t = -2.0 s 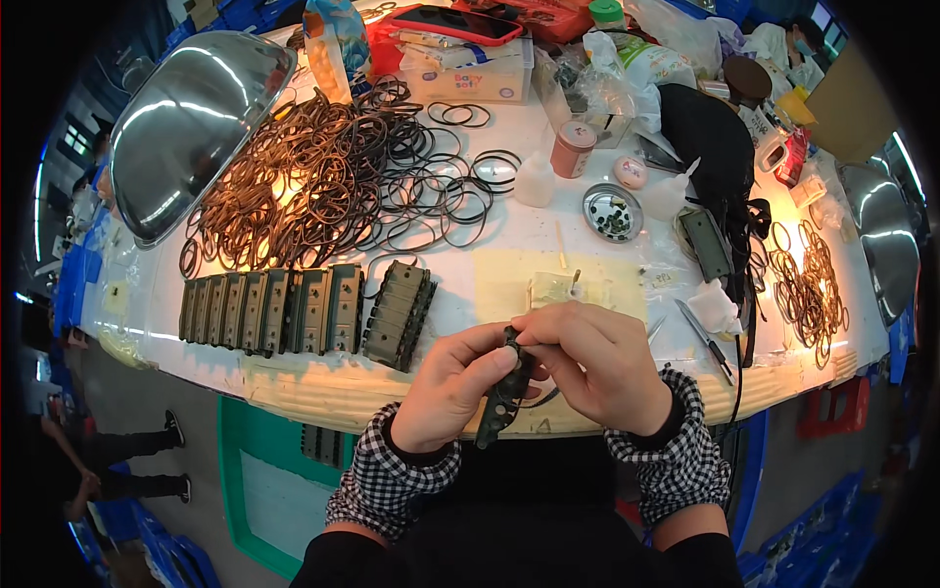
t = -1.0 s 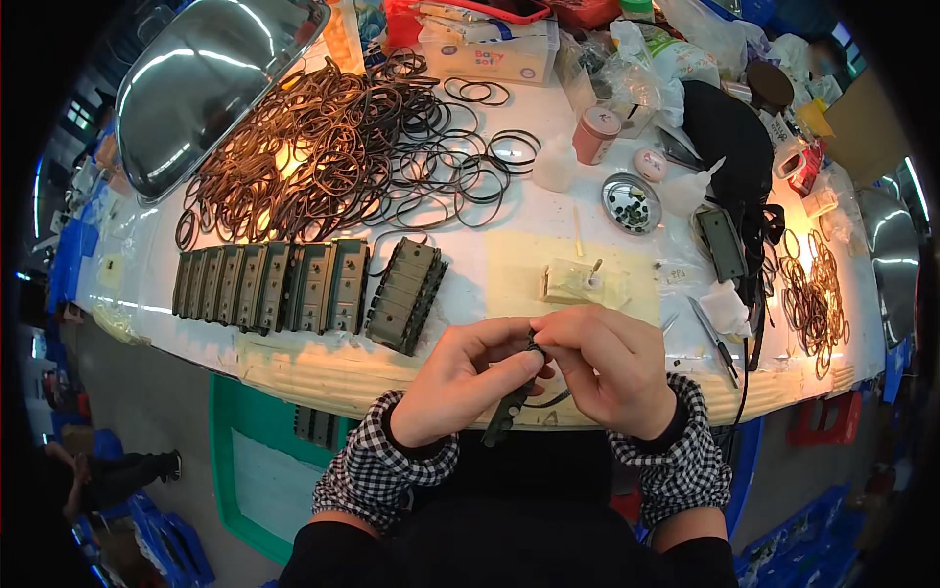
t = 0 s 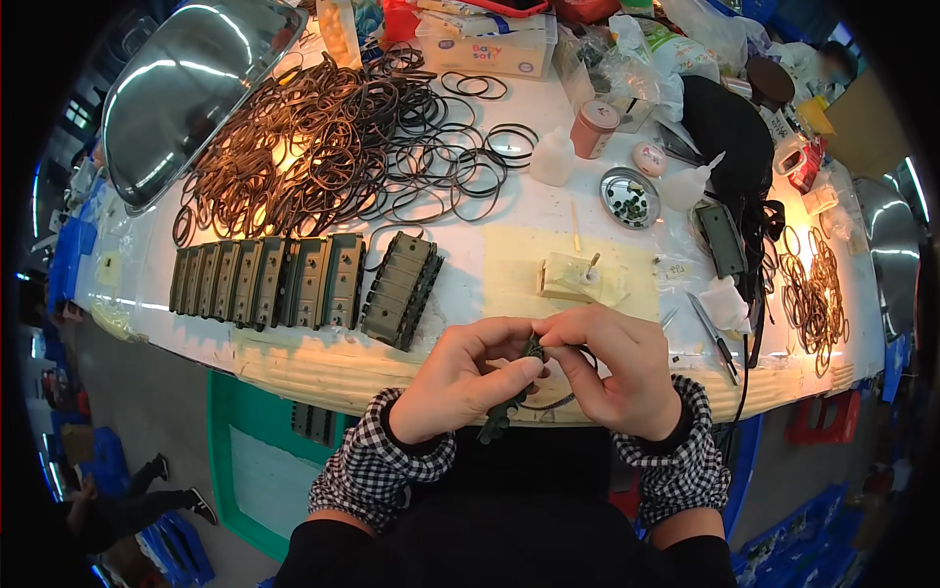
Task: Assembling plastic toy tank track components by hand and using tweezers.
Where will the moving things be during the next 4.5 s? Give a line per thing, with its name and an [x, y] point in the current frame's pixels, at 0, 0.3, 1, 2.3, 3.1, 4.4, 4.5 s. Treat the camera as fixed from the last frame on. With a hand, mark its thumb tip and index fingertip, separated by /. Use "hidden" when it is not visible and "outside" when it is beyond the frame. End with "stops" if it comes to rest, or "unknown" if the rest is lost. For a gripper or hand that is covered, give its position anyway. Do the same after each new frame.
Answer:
dark green toy tank chassis: [511, 394] [507, 395] [513, 394] [523, 367] [500, 347] stops
black rubber track band: [562, 395] [556, 396] [558, 401] [549, 387] [525, 334] [511, 348] [511, 349]
left hand: [538, 363]/[551, 332] [534, 368]/[544, 337] [533, 354]/[551, 332] [522, 341]/[527, 287] [489, 299]/[498, 293] [498, 299]/[505, 288] [499, 299]/[506, 288]
right hand: [557, 349]/[558, 338] [552, 359]/[546, 342] [555, 356]/[554, 341] [558, 357]/[539, 331] [540, 386]/[532, 370] [525, 402]/[529, 394] [521, 407]/[524, 400]

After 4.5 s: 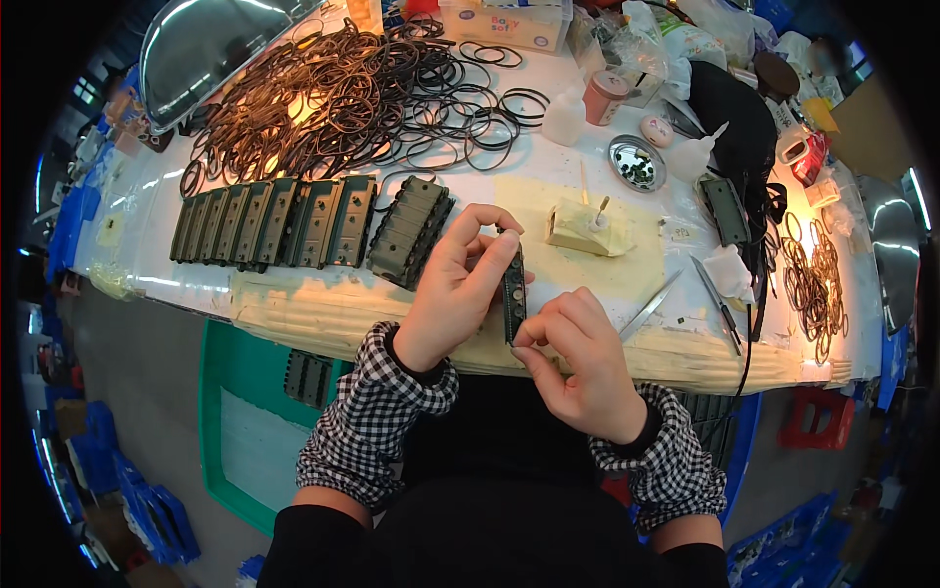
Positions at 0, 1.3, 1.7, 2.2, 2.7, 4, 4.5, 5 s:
left hand: [509, 240]/[517, 231] [505, 231]/[511, 227] [508, 234]/[514, 228] [507, 233]/[513, 227] [516, 234]/[520, 228] [507, 241]/[487, 202] [497, 239]/[475, 203] [502, 241]/[482, 207]
right hand: [527, 353]/[531, 342] [526, 353]/[534, 348] [531, 347]/[537, 337] [531, 352]/[535, 338] [527, 356]/[523, 348] [522, 346]/[515, 351] [517, 358]/[525, 342] [524, 352]/[521, 346]

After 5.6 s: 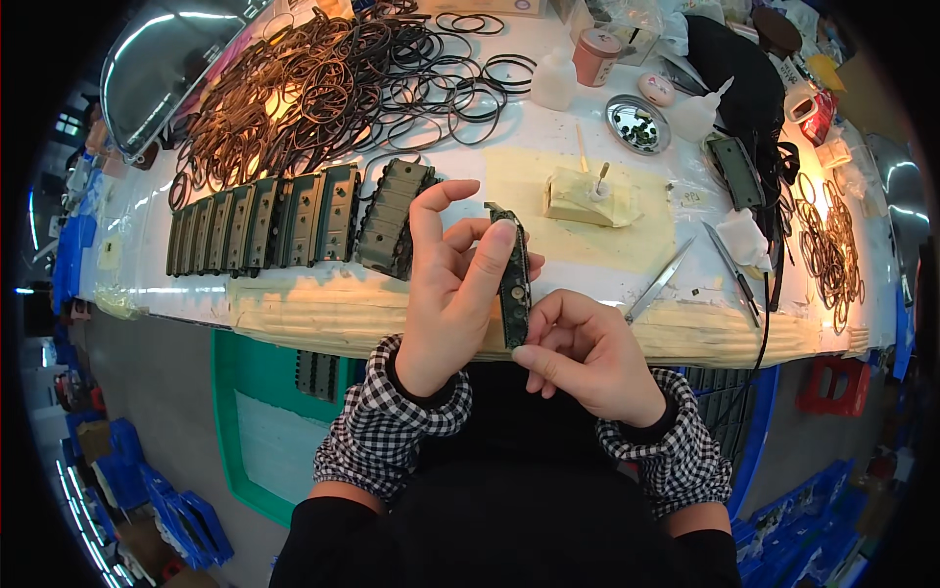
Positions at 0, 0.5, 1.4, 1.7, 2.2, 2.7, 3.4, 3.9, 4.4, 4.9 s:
dark green toy tank chassis: [513, 279] [532, 310] [526, 298] [517, 291] [499, 282] [508, 285] [520, 296] [520, 293] [533, 293] [535, 294]
black rubber track band: [519, 281] [538, 311] [532, 300] [524, 292] [506, 282] [514, 286] [525, 297] [526, 294] [540, 295] [541, 296]
metal tweezers: [656, 282] [656, 282] [663, 293] [760, 247] [606, 266] [601, 262] [594, 297] [606, 478] [650, 504] [647, 209]
left hand: [496, 224]/[477, 189] [537, 277]/[536, 231] [521, 270]/[526, 228] [505, 264]/[502, 226] [492, 256]/[480, 215] [504, 262]/[495, 221] [511, 265]/[510, 233] [513, 257]/[513, 229] [535, 259]/[536, 236] [537, 261]/[538, 242]
right hand: [521, 356]/[527, 341] [576, 267]/[567, 248] [668, 298]/[664, 274] [856, 215]/[656, 141] [536, 271]/[543, 233] [535, 265]/[542, 237] [537, 274]/[550, 253] [565, 573]/[560, 506] outside/[634, 542] [608, 183]/[618, 169]

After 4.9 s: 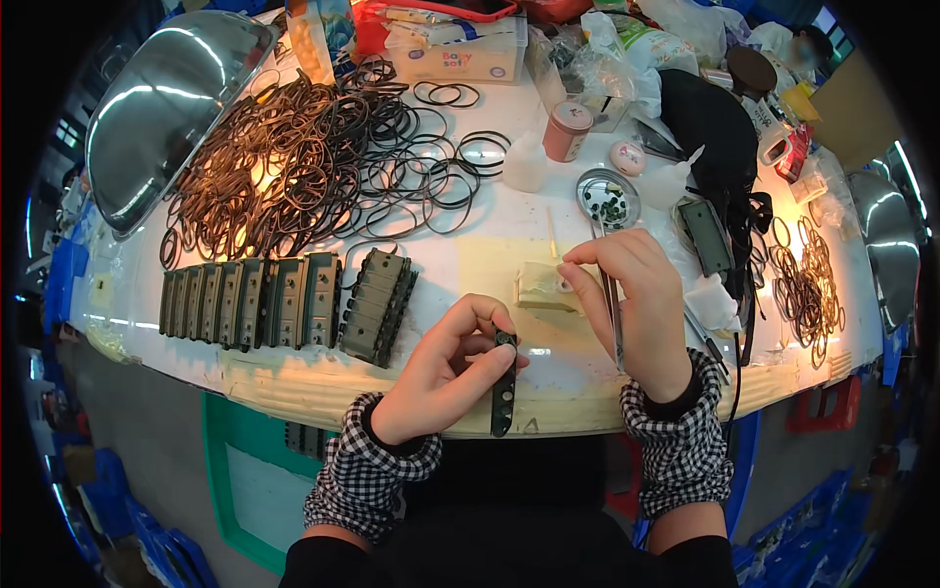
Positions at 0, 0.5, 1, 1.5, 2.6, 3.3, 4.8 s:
dark green toy tank chassis: [504, 382] [505, 389] [506, 388] [505, 385] [474, 419] [475, 397] [483, 391]
black rubber track band: [510, 384] [511, 390] [511, 390] [511, 386] [475, 429] [478, 406] [487, 404]
metal tweezers: [611, 297] [616, 322] [598, 321] [651, 313] [576, 375] [563, 386] [563, 387]
small glue applicator needle: [566, 270] [538, 332] [528, 328] [585, 281] [568, 270] stops
left hand: [506, 352]/[506, 333] [510, 361]/[516, 335] [515, 361]/[519, 335] [510, 361]/[514, 323] [492, 403]/[491, 377] [500, 406]/[485, 389] [496, 404]/[483, 389]
right hand: [574, 272]/[583, 259] [564, 301]/[567, 300] [553, 302]/[554, 305] [604, 267]/[611, 266] [521, 394]/[522, 375] [523, 396]/[524, 377] [524, 398]/[522, 369]

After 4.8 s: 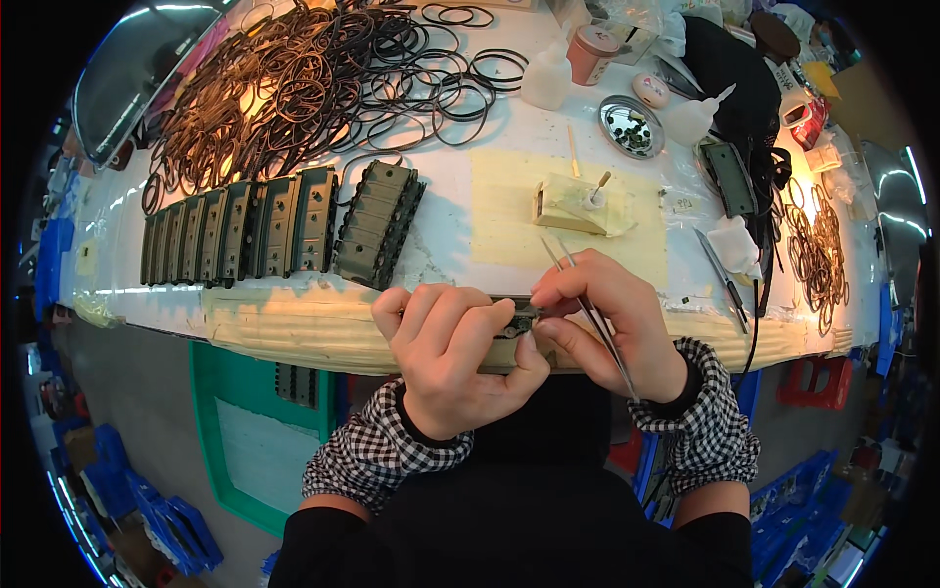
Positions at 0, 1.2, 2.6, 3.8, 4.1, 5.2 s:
dark green toy tank chassis: [501, 318] [468, 285] [481, 287] [505, 268] [503, 270] [495, 264]
black rubber track band: [505, 332] [477, 301] [487, 304] [510, 288] [507, 290] [501, 266]
metal tweezers: [592, 315] [604, 339] [617, 327] [655, 241] [650, 245] [673, 219]
small glue applicator needle: [602, 182] [602, 182] [602, 182] [574, 254] [567, 256] [619, 185]
left hand: [514, 334]/[502, 315] [489, 298]/[471, 283] [506, 301]/[487, 282] [509, 293]/[506, 269] [510, 293]/[507, 270] [477, 269]/[467, 241]
right hand: [548, 326]/[547, 292] [530, 329]/[525, 298] [537, 330]/[551, 301] [602, 221]/[593, 220] [600, 221]/[592, 226] [635, 180]/[645, 180]

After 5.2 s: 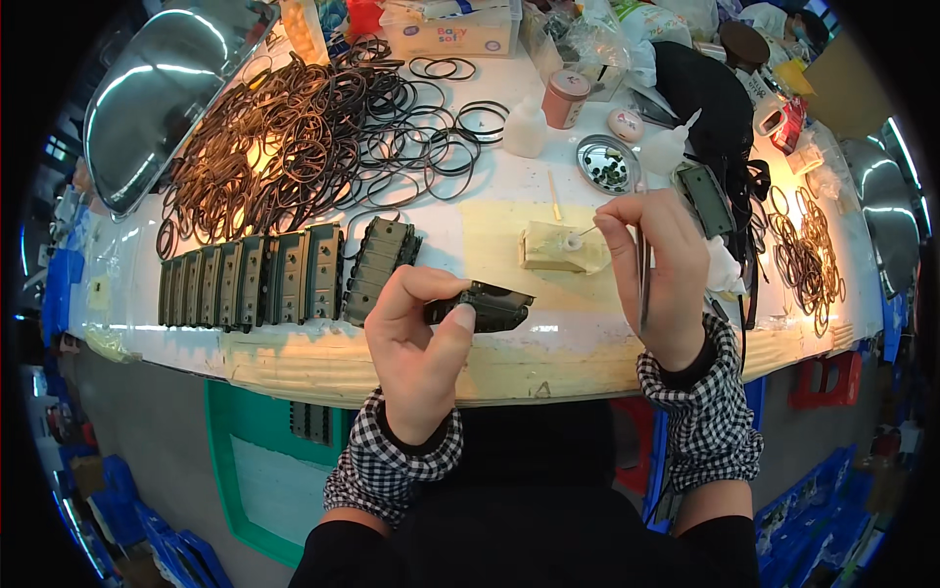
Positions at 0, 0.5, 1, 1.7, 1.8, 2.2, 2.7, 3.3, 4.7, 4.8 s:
dark green toy tank chassis: [483, 309] [513, 319] [513, 322] [515, 325] [516, 325] [513, 320] [513, 326] [514, 320] [481, 295] [481, 293]
black rubber track band: [489, 310] [531, 337] [532, 340] [534, 344] [534, 344] [529, 338] [522, 351] [532, 341] [512, 294] [512, 292]
metal tweezers: [643, 253] [658, 288] [617, 286] [614, 291] [633, 283] [627, 254] [587, 327] [607, 300] [604, 280] [594, 283]
small glue applicator needle: [590, 228] [560, 287] [541, 291] [534, 291] [545, 283] [589, 233] stops
left hand: [468, 314]/[458, 290] [475, 310]/[480, 298] [481, 311]/[484, 298] [478, 313]/[488, 304] [480, 314]/[486, 303] [481, 312]/[484, 300] [488, 318]/[489, 305] [498, 328]/[505, 286] [489, 326]/[475, 291] [489, 326]/[474, 293]
right hand: [606, 221]/[615, 220] [594, 266]/[598, 255] [557, 274]/[559, 269] [552, 278]/[558, 271] [568, 267]/[575, 261] [595, 238]/[604, 228] [535, 340]/[551, 325] [543, 310]/[561, 298] [536, 268]/[538, 246] [524, 281]/[538, 258]

